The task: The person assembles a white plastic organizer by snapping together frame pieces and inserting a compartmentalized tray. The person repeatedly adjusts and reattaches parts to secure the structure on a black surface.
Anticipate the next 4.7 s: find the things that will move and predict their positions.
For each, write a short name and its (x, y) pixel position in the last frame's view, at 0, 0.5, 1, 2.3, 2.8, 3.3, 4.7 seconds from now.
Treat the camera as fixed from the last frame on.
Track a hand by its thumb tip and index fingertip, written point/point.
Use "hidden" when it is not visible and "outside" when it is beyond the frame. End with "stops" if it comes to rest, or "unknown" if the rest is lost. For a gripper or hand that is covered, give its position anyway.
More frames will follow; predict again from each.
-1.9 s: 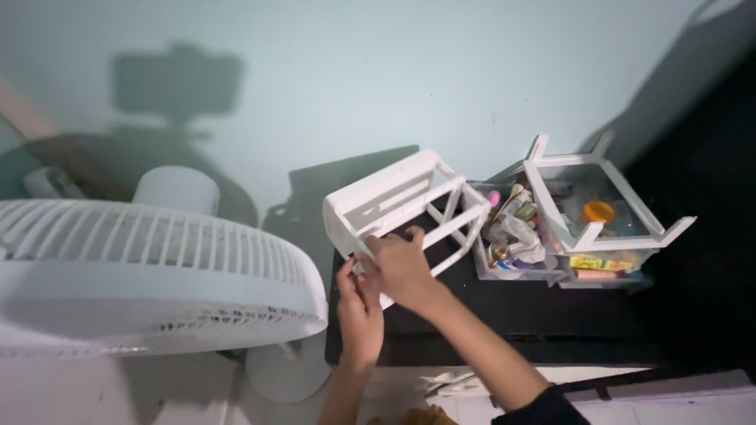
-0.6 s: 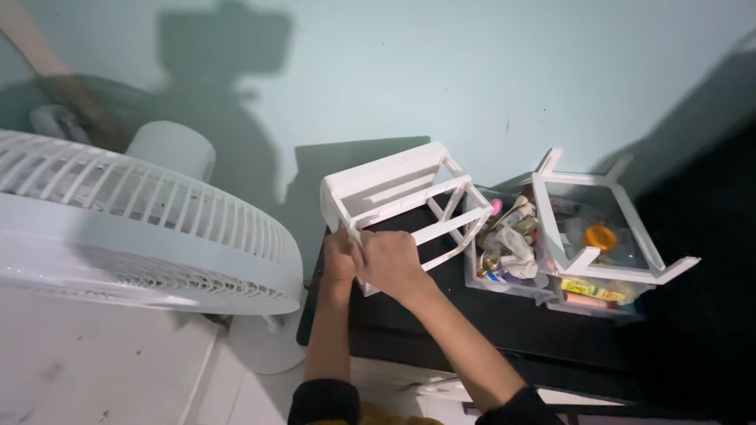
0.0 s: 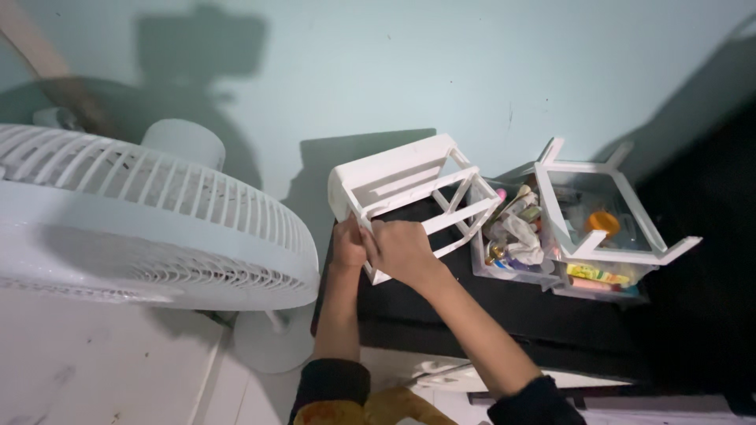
white organizer with compartment tray top: (399, 191) (391, 186) (402, 185) (403, 198) (409, 191) (398, 171) (410, 150)
white four-legged plastic frame: (432, 230) (430, 228) (440, 227) (443, 233) (434, 241) (440, 220) (449, 202)
left hand: (366, 222)/(365, 205) (362, 212)/(357, 207) (417, 202)/(392, 192) (432, 164)/(418, 155) (403, 165)/(410, 181) (374, 171)/(385, 173) (372, 146)/(393, 145)
right hand: (360, 231)/(377, 240) (368, 256)/(380, 250) (371, 247)/(380, 250) (403, 239)/(416, 241) (471, 175)/(472, 191) (425, 194)/(430, 204) (409, 199)/(422, 185)

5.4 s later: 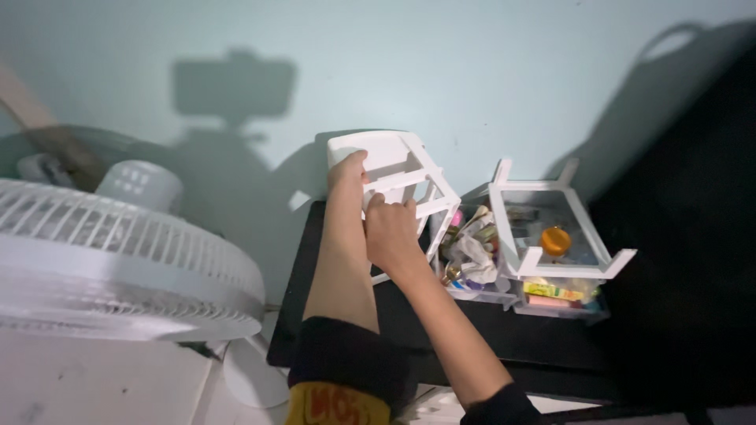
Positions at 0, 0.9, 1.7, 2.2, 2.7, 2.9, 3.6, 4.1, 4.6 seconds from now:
white organizer with compartment tray top: (380, 179) (357, 178) (341, 205) (350, 202) (365, 207) (352, 207) (317, 210) (319, 214) (312, 215)
white four-legged plastic frame: (416, 227) (405, 226) (356, 263) (370, 262) (378, 261) (374, 263) (377, 244) (378, 250) (379, 277)
left hand: (364, 150)/(363, 164) (376, 196)/(376, 185) (400, 212)/(402, 207) (417, 201)/(418, 198) (360, 230)/(351, 215) (347, 235)/(336, 228) (358, 210)/(351, 217) (355, 214)/(350, 218) (336, 225)/(323, 226)
right hand: (365, 224)/(377, 216) (392, 211)/(396, 209) (416, 228)/(409, 238) (435, 252)/(428, 247) (435, 226)/(427, 219) (403, 227)/(408, 222) (335, 280)/(342, 286) (321, 285)/(324, 279) (338, 323)/(356, 331)

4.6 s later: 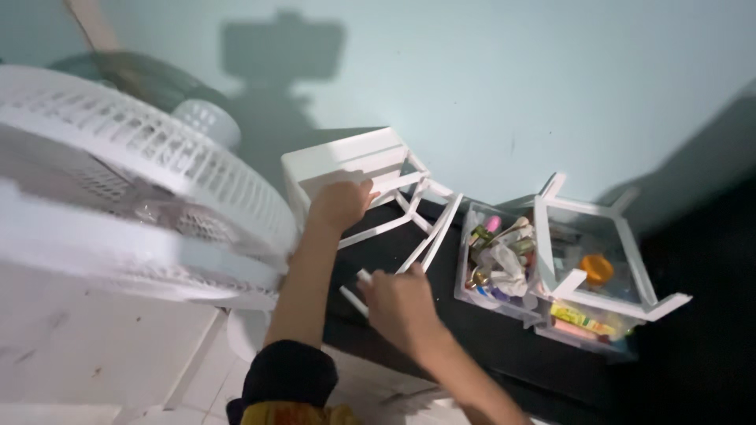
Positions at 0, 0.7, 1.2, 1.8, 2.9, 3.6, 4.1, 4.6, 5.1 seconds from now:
white organizer with compartment tray top: (352, 181) (360, 175) (359, 175) (359, 173) (389, 177) (397, 193) (391, 198) (393, 191) (402, 188)
white four-legged plastic frame: (411, 250) (422, 245) (423, 243) (421, 240) (432, 244) (421, 266) (426, 274) stops
left hand: (374, 195)/(360, 194) (385, 189)/(372, 189) (385, 189)/(373, 189) (385, 187)/(373, 188) (378, 209)/(373, 209) (340, 260)/(343, 264) (444, 220)/(466, 194) (445, 204)/(464, 188) (444, 206)/(471, 193)
right hand: (362, 286)/(378, 298) (390, 280)/(405, 291) (384, 279)/(402, 291) (391, 278)/(402, 275) (520, 172)/(497, 181) (454, 211)/(462, 208) (457, 217)/(468, 208) (458, 207)/(473, 213) (461, 207)/(473, 217)

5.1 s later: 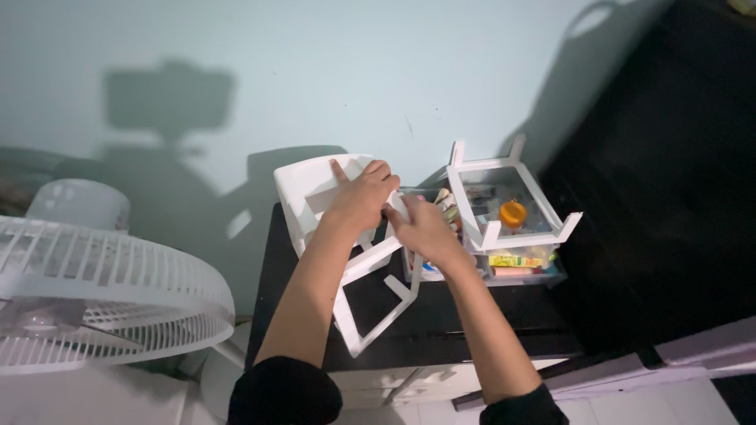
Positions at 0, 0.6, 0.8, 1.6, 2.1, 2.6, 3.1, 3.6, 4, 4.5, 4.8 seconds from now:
white organizer with compartment tray top: (328, 210) (280, 204) (302, 209) (313, 225) (319, 226) (312, 225) (312, 223) (312, 228) (321, 218) stops
white four-legged plastic frame: (378, 281) (353, 244) (358, 250) (372, 239) (385, 244) (370, 228) (370, 232) (374, 232) (381, 223) stops
left hand: (373, 214)/(392, 193) (352, 200)/(345, 169) (348, 199)/(341, 189) (325, 250)/(316, 258) (322, 251)/(309, 260) (326, 254)/(313, 265) (322, 249)/(313, 266) (339, 238)/(325, 262) (351, 222)/(347, 236) (360, 229)/(350, 229) (352, 238)/(350, 220)
right hand: (388, 210)/(402, 214) (359, 201)/(357, 193) (355, 223)/(354, 193) (327, 283)/(345, 272) (333, 285)/(333, 287) (336, 277)/(347, 272) (329, 283)/(345, 274) (357, 283)/(367, 283) (355, 264)/(366, 260) (368, 267)/(375, 262) (366, 268)/(378, 263)

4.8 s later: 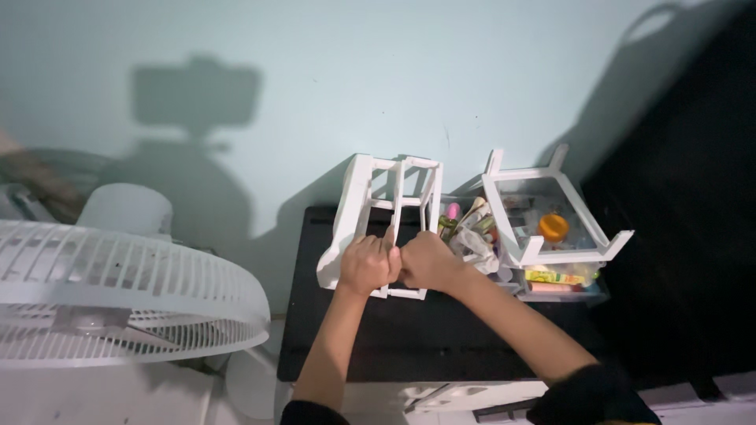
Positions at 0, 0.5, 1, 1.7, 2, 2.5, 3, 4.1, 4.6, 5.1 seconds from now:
white organizer with compartment tray top: (360, 220) (361, 218) (361, 219) (347, 226) (343, 228) (338, 238) (335, 243) (367, 275) (375, 268) (393, 278)
white four-legged plastic frame: (421, 224) (422, 228) (420, 226) (409, 236) (408, 238) (402, 250) (405, 254) (431, 330) (432, 339) (444, 374)
left hand: (393, 244)/(391, 225) (382, 240)/(388, 228) (389, 265)/(385, 236) (371, 280)/(368, 265) (369, 293)/(364, 275) (372, 295)/(360, 282) (369, 306)/(356, 282) (333, 292)/(346, 312) (345, 274)/(356, 284) (355, 278)/(354, 291)
right hand: (403, 273)/(416, 269) (392, 277)/(406, 270) (402, 271)/(410, 257) (384, 277)/(391, 265) (383, 285)/(390, 267) (377, 297)/(388, 292) (377, 304)/(387, 293) (358, 377)/(368, 349) (362, 361)/(371, 359) (359, 362)/(370, 370)

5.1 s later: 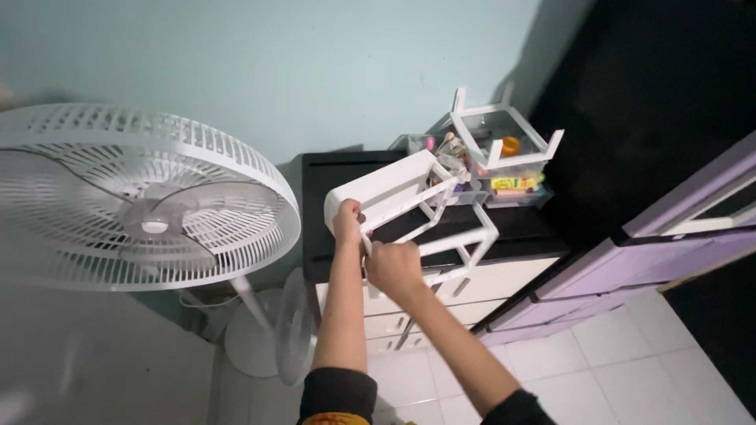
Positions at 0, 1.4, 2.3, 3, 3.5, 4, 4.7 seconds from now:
white four-legged plastic frame: (435, 253) (432, 252) (430, 245) (416, 237) (414, 260) (462, 276) (481, 271)
left hand: (355, 202)/(356, 213) (355, 202)/(354, 213) (348, 231)/(370, 241) (336, 221)/(355, 231) (334, 274)/(353, 253) (351, 237)/(359, 250) (342, 236)/(330, 216)
right hand: (369, 255)/(378, 260) (372, 258)/(383, 258) (387, 265)/(401, 263) (409, 251)/(425, 253) (437, 267)/(447, 285) (525, 246)/(525, 269) (547, 260)/(543, 271)

